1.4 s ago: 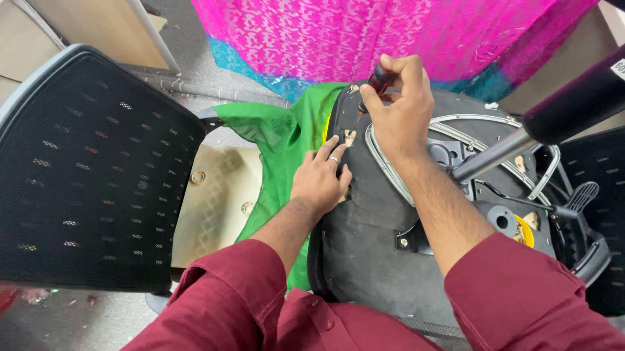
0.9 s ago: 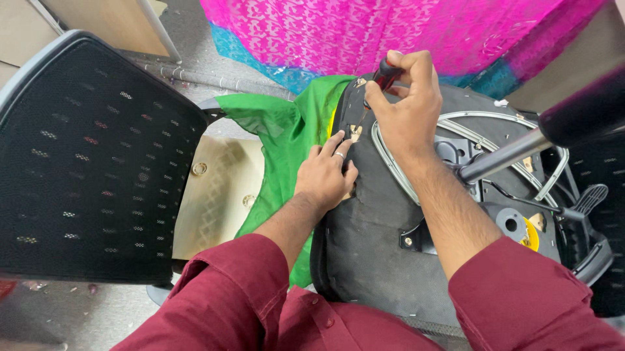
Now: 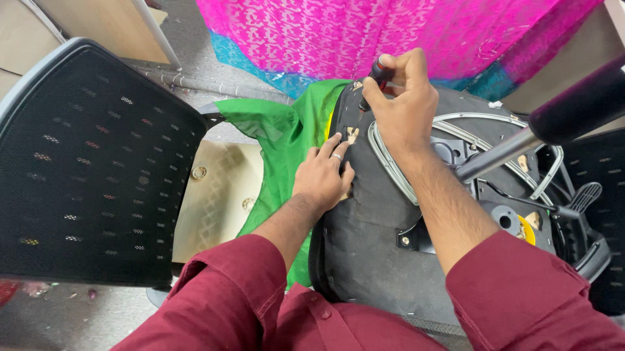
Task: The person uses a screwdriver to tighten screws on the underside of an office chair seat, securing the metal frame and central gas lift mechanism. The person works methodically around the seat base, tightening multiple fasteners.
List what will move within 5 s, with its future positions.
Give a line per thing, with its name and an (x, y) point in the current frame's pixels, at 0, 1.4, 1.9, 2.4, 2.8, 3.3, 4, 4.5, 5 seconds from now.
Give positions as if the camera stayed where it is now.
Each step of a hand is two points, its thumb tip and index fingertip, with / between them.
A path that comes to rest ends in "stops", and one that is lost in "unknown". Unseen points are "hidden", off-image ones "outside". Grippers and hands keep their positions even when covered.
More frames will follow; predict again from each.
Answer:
red and black screwdriver: (372, 89) (386, 101) (385, 112) (386, 86) (382, 86) (375, 90) (375, 86) (377, 83) (374, 81)
left hand: (348, 167)/(345, 143) (350, 133)/(345, 130) (351, 132)/(346, 130) stops
right hand: (366, 79)/(389, 68) (385, 88)/(405, 71) (376, 114)/(403, 86) (379, 87)/(413, 56) (374, 91)/(407, 61) (365, 90)/(392, 63) (372, 77)/(388, 58) (374, 82)/(392, 54) (365, 82)/(384, 55)

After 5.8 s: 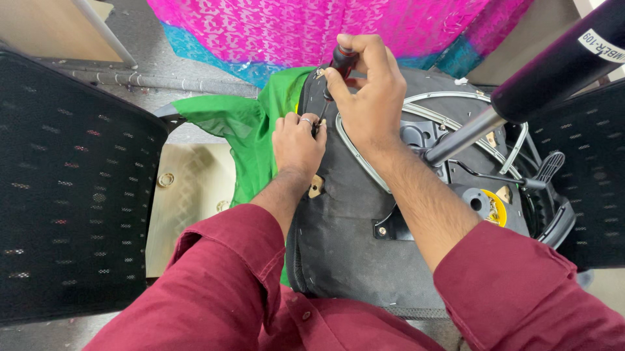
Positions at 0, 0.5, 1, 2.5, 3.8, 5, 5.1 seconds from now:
red and black screwdriver: (337, 73) (337, 71) (341, 73) (353, 106) stops
right hand: (330, 71)/(343, 42) (330, 70)/(347, 46) (335, 68)/(352, 45) (345, 102)/(366, 77) (342, 107)/(360, 81) stops

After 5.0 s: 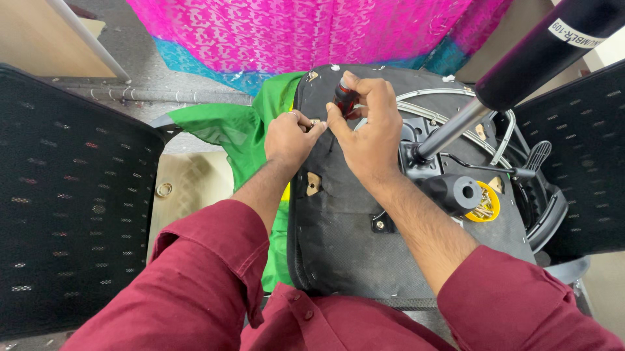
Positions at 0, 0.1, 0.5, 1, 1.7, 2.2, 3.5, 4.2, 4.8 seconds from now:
red and black screwdriver: (342, 106) (342, 106) (343, 107) (343, 106) (337, 110) (344, 111) (336, 79) (324, 77) (324, 75)
left hand: (323, 127)/(307, 130) (318, 124)/(305, 117) (323, 126)/(307, 113) (319, 128)/(317, 116) (313, 131)/(312, 123) stops
right hand: (331, 106)/(347, 80) (331, 106)/(347, 80) (330, 106)/(348, 79) (331, 106)/(352, 83) (326, 110)/(343, 85) (334, 109)/(357, 84) (328, 82)/(358, 47) (318, 72)/(335, 50) (316, 73)/(333, 51)

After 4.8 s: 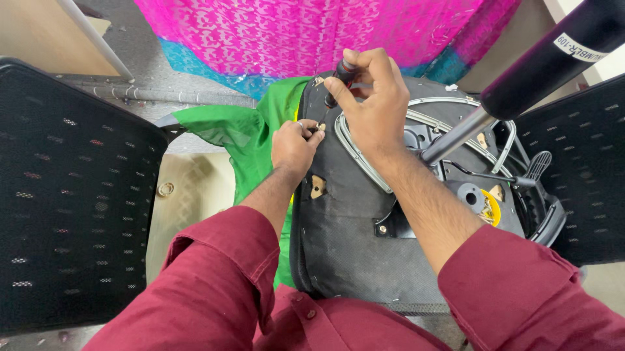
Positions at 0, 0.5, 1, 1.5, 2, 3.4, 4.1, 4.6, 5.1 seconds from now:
red and black screwdriver: (339, 82) (340, 82) (341, 82) (342, 84) (340, 85) (349, 84) (351, 115) stops
right hand: (331, 80)/(349, 60) (337, 78)/(350, 53) (338, 81)/(355, 50) (335, 82)/(350, 50) (334, 79)/(347, 58) (348, 83)/(364, 61) (344, 114)/(358, 91) (347, 112)/(362, 86) (347, 110)/(361, 85)

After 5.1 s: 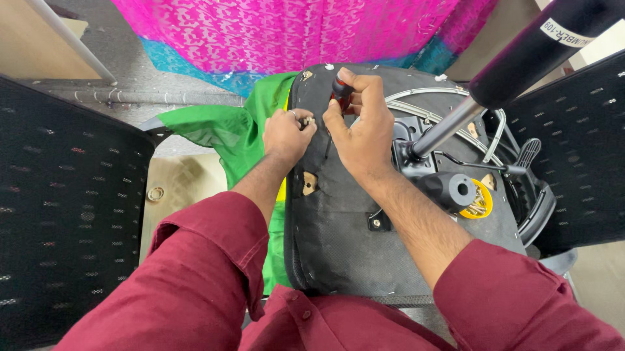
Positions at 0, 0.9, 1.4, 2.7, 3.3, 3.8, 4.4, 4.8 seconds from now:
red and black screwdriver: (339, 103) (327, 105) (323, 107) (331, 103) (338, 107) (348, 105) (348, 118) (350, 100)
left hand: (315, 124)/(310, 115) (315, 122)/(303, 122) (311, 122)/(301, 121) (317, 119)/(300, 125) (284, 138)/(277, 123) (295, 167)/(286, 161) (312, 180)/(293, 193) (318, 188)/(284, 186)
right hand: (332, 103)/(346, 76) (321, 105)/(333, 81) (315, 110)/(325, 84) (324, 104)/(337, 80) (329, 109)/(351, 77) (337, 110)/(363, 83) (338, 125)/(367, 96) (341, 106)/(368, 70)

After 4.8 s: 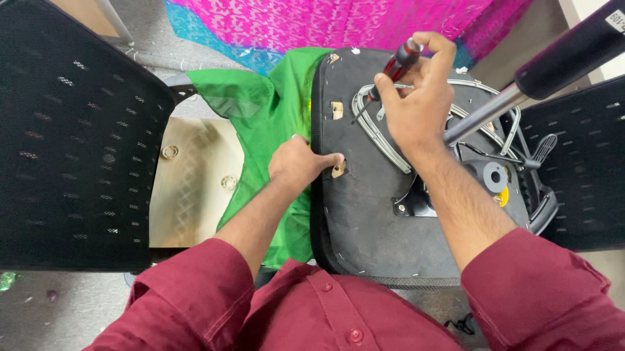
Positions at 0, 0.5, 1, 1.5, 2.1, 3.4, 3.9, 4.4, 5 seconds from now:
red and black screwdriver: (390, 74) (373, 11) (366, 6) (363, 3) (365, 6) (378, 133) stops
left hand: (340, 162)/(305, 158) (348, 133)/(327, 101) (349, 135)/(327, 103) (349, 135)/(328, 104) (348, 131)/(326, 101) (388, 162)/(381, 144) (397, 161)/(395, 147) (380, 167)/(381, 155) (378, 167)/(376, 155)
right hand: (381, 78)/(418, 42) (369, 4)/outside outside outside outside (393, 179)/(400, 155) (436, 178)/(441, 172) (497, 182)/(503, 187) (408, 157)/(421, 145)

